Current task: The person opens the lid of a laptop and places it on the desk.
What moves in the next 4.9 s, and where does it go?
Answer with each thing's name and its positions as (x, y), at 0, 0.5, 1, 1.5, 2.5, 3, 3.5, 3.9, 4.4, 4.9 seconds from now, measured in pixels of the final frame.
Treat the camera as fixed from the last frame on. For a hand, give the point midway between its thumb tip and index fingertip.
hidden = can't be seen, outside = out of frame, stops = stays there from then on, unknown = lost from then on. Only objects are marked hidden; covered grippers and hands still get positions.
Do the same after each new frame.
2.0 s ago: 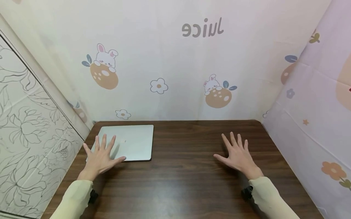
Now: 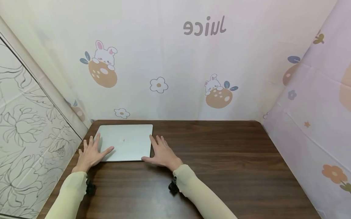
silver laptop: (123, 142) (123, 142) (123, 142) (123, 142) (125, 141) (126, 142) (129, 143) (131, 143) (134, 144) (135, 145)
right hand: (150, 147) (143, 147) unknown

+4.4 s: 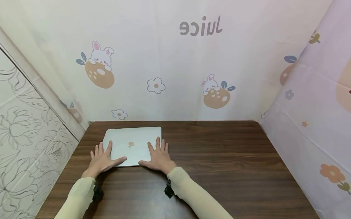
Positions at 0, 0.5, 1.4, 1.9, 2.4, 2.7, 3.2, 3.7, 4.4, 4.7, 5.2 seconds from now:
silver laptop: (131, 145) (132, 146) (135, 146) (135, 147) (137, 147) (139, 147) (144, 147) (147, 148) (153, 148) (155, 149) (158, 149)

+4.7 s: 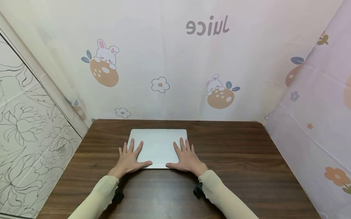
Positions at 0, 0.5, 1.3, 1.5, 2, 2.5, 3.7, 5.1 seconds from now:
silver laptop: (158, 148) (161, 148) (167, 149) (169, 149) (171, 149) (174, 149) hidden (181, 150)

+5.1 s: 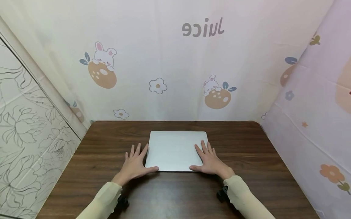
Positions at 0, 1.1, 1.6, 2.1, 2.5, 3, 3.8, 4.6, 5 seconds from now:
right hand: (198, 156) (200, 158) (199, 159) (191, 163) (186, 165) stops

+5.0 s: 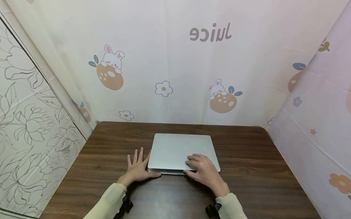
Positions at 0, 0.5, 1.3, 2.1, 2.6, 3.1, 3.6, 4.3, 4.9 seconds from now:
right hand: (190, 168) (190, 167) (190, 165) (191, 163) (191, 161) (191, 156) (191, 153) (191, 153) (192, 149)

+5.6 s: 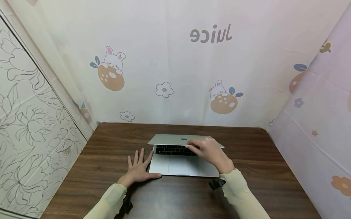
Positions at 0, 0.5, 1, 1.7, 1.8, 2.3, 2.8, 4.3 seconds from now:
right hand: (192, 147) (192, 146) (193, 149) (192, 146) (192, 146) (192, 143) (193, 141) (193, 135)

